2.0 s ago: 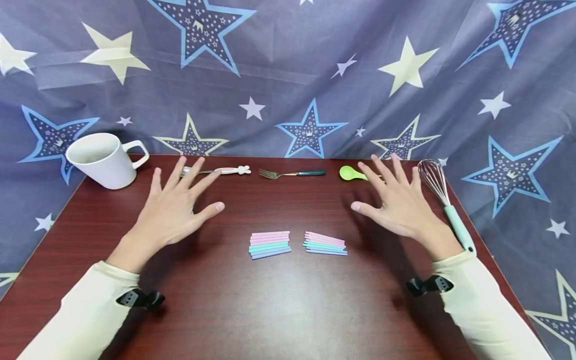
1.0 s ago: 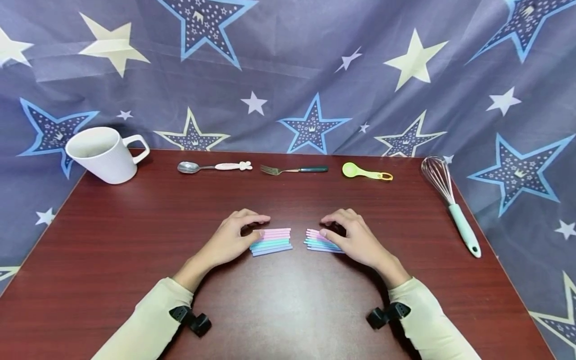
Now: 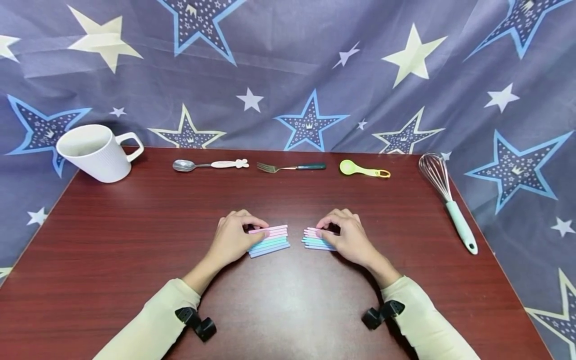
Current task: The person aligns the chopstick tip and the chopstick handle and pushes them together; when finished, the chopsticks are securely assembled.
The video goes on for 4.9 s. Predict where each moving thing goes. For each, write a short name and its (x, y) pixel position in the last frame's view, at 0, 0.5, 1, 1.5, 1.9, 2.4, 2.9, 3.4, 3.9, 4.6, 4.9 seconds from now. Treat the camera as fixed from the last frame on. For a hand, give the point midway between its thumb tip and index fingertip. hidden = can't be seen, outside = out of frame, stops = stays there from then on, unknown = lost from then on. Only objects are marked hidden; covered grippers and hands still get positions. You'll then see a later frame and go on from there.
pink chopstick handle: (268, 229) (269, 228) (268, 216) (271, 214) (273, 217) (275, 220) (276, 222) (277, 223) (277, 224) (273, 219) (264, 217)
pink chopstick tip: (321, 231) (322, 230) (326, 215) (319, 216) (316, 218) (314, 219) (311, 222) (309, 222) (308, 223) (306, 220) (300, 217)
left hand: (263, 230) (263, 229) (263, 216) (266, 216) (267, 218) (270, 220) (272, 223) (272, 223) (272, 224) (266, 221) (250, 217)
right hand: (311, 231) (312, 229) (313, 214) (306, 216) (303, 218) (301, 221) (299, 223) (299, 223) (297, 224) (300, 221) (310, 218)

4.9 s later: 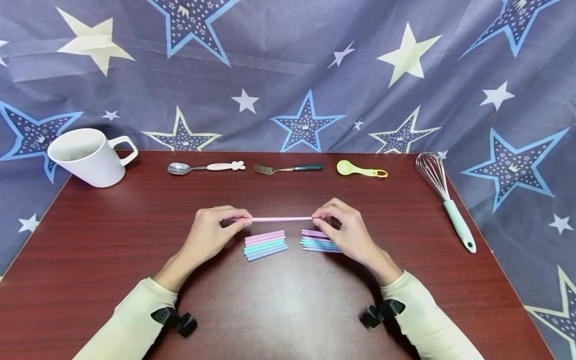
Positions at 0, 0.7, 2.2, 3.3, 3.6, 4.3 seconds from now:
pink chopstick handle: (260, 220) (215, 197) hidden (197, 193) stops
pink chopstick tip: (297, 219) (251, 191) (233, 185) stops
pink chopstick tip: (320, 233) (320, 233) (320, 233) (328, 236) (326, 234) (335, 231)
left hand: (246, 220) (208, 197) (215, 197) (261, 237) (260, 237) (258, 231)
right hand: (307, 219) (316, 231) stops

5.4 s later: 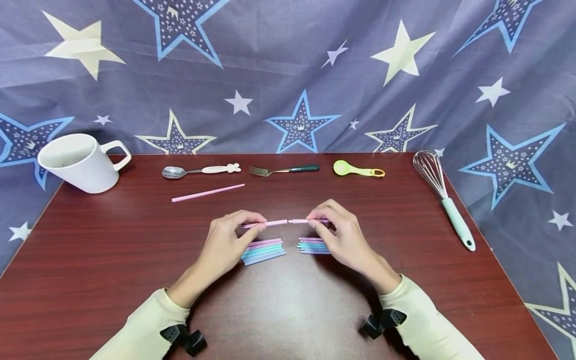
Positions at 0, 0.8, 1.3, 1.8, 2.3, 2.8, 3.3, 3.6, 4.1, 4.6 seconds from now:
pink chopstick handle: (265, 224) (267, 228) (268, 229) (268, 229) (264, 226) (221, 210) (202, 204) (198, 203) stops
pink chopstick tip: (308, 221) (305, 225) (305, 226) (304, 228) (303, 225) (259, 203) (239, 195) (234, 194) stops
left hand: (260, 224) (263, 229) (263, 230) (264, 231) (256, 227) (216, 210) (197, 203) (194, 201) stops
right hand: (302, 221) (300, 225) (299, 226) (298, 227) (301, 225) (313, 230) (312, 236) stops

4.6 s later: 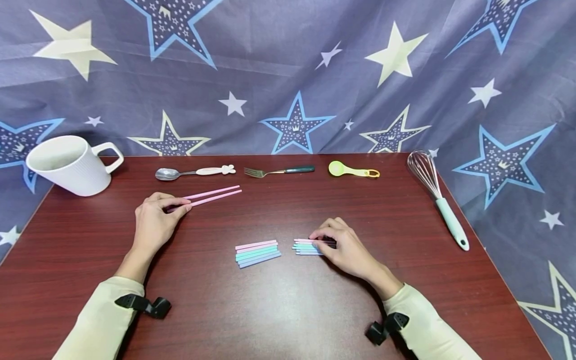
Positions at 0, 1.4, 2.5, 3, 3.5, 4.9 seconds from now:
pink chopstick handle: (256, 244) (256, 244) (254, 247) (253, 243) (248, 225) (259, 222)
pink chopstick tip: (312, 240) (312, 240) (313, 243) (315, 241) (319, 223) (301, 219)
left hand: (186, 204) (251, 247) (250, 246) (249, 242) (242, 225) (254, 224)
right hand: (305, 241) (304, 243) (307, 242) (309, 238) (312, 222) (295, 219)

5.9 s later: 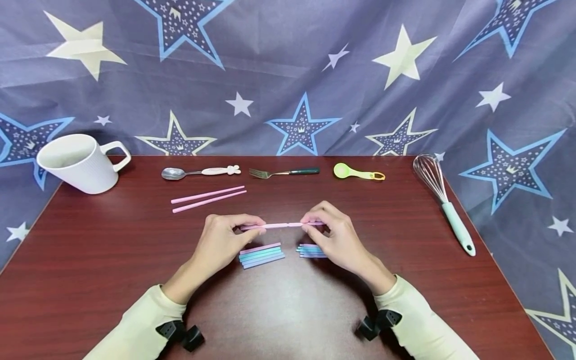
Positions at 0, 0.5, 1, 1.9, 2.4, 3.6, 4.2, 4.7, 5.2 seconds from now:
pink chopstick handle: (265, 226) (266, 227) (268, 228) (238, 225) (203, 214) (195, 211) stops
pink chopstick tip: (304, 224) (305, 224) (304, 225) (279, 221) (241, 204) (232, 199) stops
left hand: (261, 228) (262, 229) (263, 231) (231, 227) (198, 214) (191, 211) (225, 221) (258, 247) (257, 249)
right hand: (296, 225) (296, 225) (295, 226) (308, 227) (311, 244) unknown

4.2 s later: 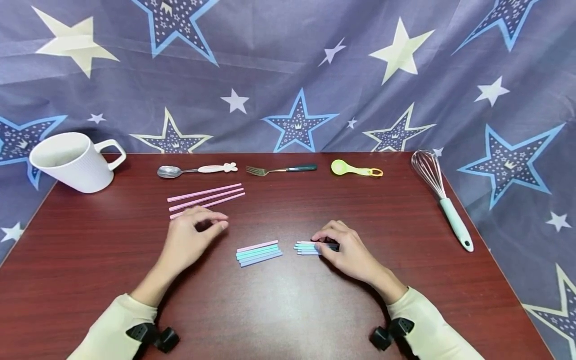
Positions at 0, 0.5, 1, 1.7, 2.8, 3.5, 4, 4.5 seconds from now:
pink chopstick handle: (257, 246) (257, 246) (257, 247) (256, 245) (255, 219) (260, 225) (262, 228) (265, 231)
pink chopstick tip: (314, 243) (314, 243) (315, 244) (316, 245) (313, 218) (308, 223) (305, 227) (303, 229)
left hand: (222, 220) (255, 245) (254, 248) (253, 244) (250, 221) (255, 225) (259, 229) (261, 232)
right hand: (308, 243) (308, 246) (308, 246) (308, 244) (306, 218) (299, 225) (296, 228) (294, 230)

